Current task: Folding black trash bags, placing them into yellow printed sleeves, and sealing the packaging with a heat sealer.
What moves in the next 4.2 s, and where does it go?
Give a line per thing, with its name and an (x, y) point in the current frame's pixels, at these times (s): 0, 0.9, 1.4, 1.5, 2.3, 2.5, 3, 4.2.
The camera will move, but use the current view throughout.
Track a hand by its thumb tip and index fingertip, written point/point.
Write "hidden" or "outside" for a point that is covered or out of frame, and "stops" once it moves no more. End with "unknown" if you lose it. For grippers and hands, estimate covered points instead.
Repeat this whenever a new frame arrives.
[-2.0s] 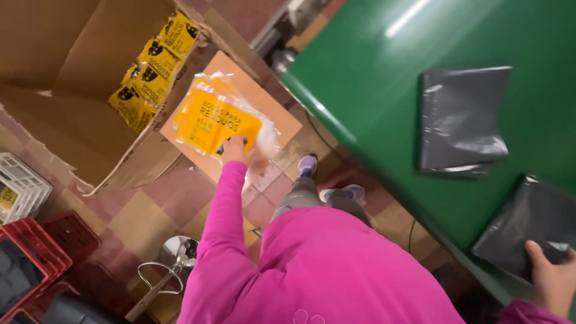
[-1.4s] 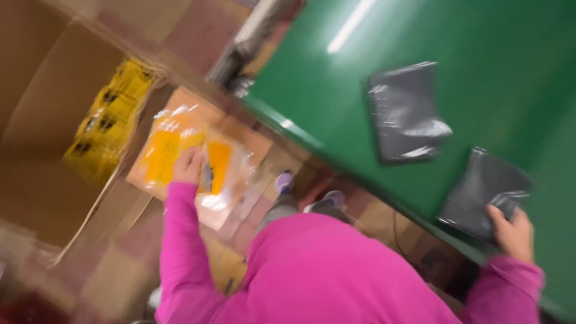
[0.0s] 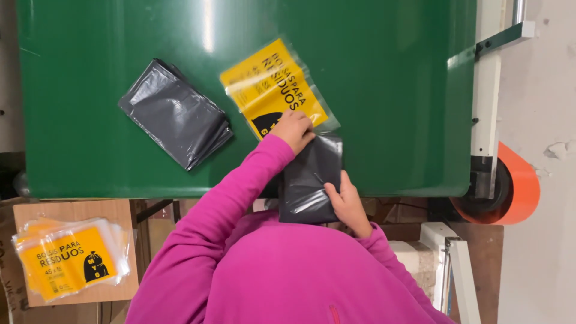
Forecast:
folded black trash bags: (311, 180) (294, 196) hidden hidden hidden hidden hidden hidden
folded black trash bags: (176, 114) (176, 114) (169, 140) (168, 132) (200, 142) (204, 137) (220, 156) (165, 176)
yellow printed sleeve: (275, 92) (290, 148) (290, 139) (268, 138) stops
yellow printed sleeve: (69, 262) (69, 262) (69, 262) (69, 262) (69, 262) (62, 274) (36, 244) (128, 92)
left hand: (313, 139)/(308, 131) (260, 192)/(256, 187) (158, 122)/(153, 109) (139, 105)/(125, 94) (82, 241)/(80, 239) (96, 264)/(86, 266) (30, 247)/(37, 243) (148, 146)/(139, 136)
right hand: (328, 184)/(332, 172) (330, 185)/(332, 188) (317, 160)/(321, 153) (261, 145)/(265, 131) (202, 135)/(213, 128) (210, 134)/(219, 129) (233, 151)/(240, 148) (183, 164)/(189, 151)

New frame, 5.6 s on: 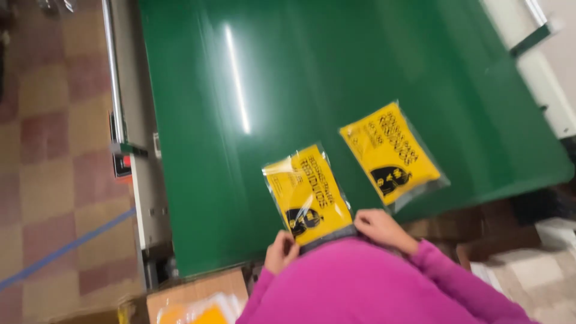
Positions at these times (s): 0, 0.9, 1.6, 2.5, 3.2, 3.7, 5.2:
yellow printed sleeve: (392, 153) hidden hidden outside outside outside outside
yellow printed sleeve: (308, 196) (408, 150) (419, 147) outside outside outside (542, 318)
left hand: (296, 241)/(290, 238) (408, 160)/(401, 138) (423, 169)/(403, 139) outside (531, 281)/(517, 275) (528, 280)/(510, 274) outside
right hand: (355, 217)/(360, 220) (438, 182)/(442, 185) (446, 177)/(448, 176) outside outside outside outside

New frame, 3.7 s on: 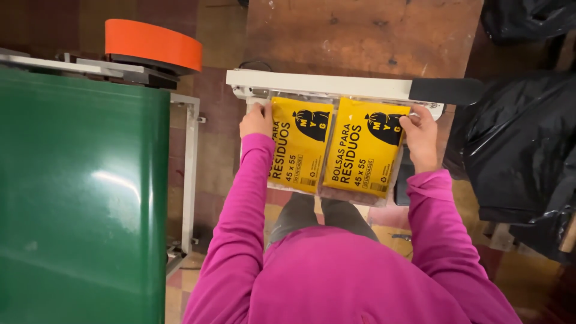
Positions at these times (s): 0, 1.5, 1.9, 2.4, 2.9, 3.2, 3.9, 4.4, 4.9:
yellow printed sleeve: (365, 148) (319, 180) (263, 203) stops
yellow printed sleeve: (298, 145) (286, 142) (286, 142) (289, 135) (292, 123) (302, 118) (308, 114) (310, 113) (306, 118)
white heat sealer arm with black handle: (353, 86) (341, 94) (343, 91) (347, 87) (355, 76) (368, 71) (374, 65) (377, 63) (371, 62)
left hand: (270, 104)/(264, 110) (365, 167)/(359, 130) (359, 154)/(355, 127) (323, 136)/(294, 104) (322, 134)/(288, 102) (328, 136)/(290, 102) (329, 135)/(291, 102) (331, 135)/(292, 103) (328, 138)/(288, 109)
right hand: (401, 118)/(407, 104) (374, 96)/(395, 83) (378, 104)/(400, 93) (385, 104)/(410, 90) (396, 96)/(423, 85) (410, 92)/(439, 80) (418, 86)/(449, 74) (423, 84)/(453, 73) (416, 77)/(444, 63)

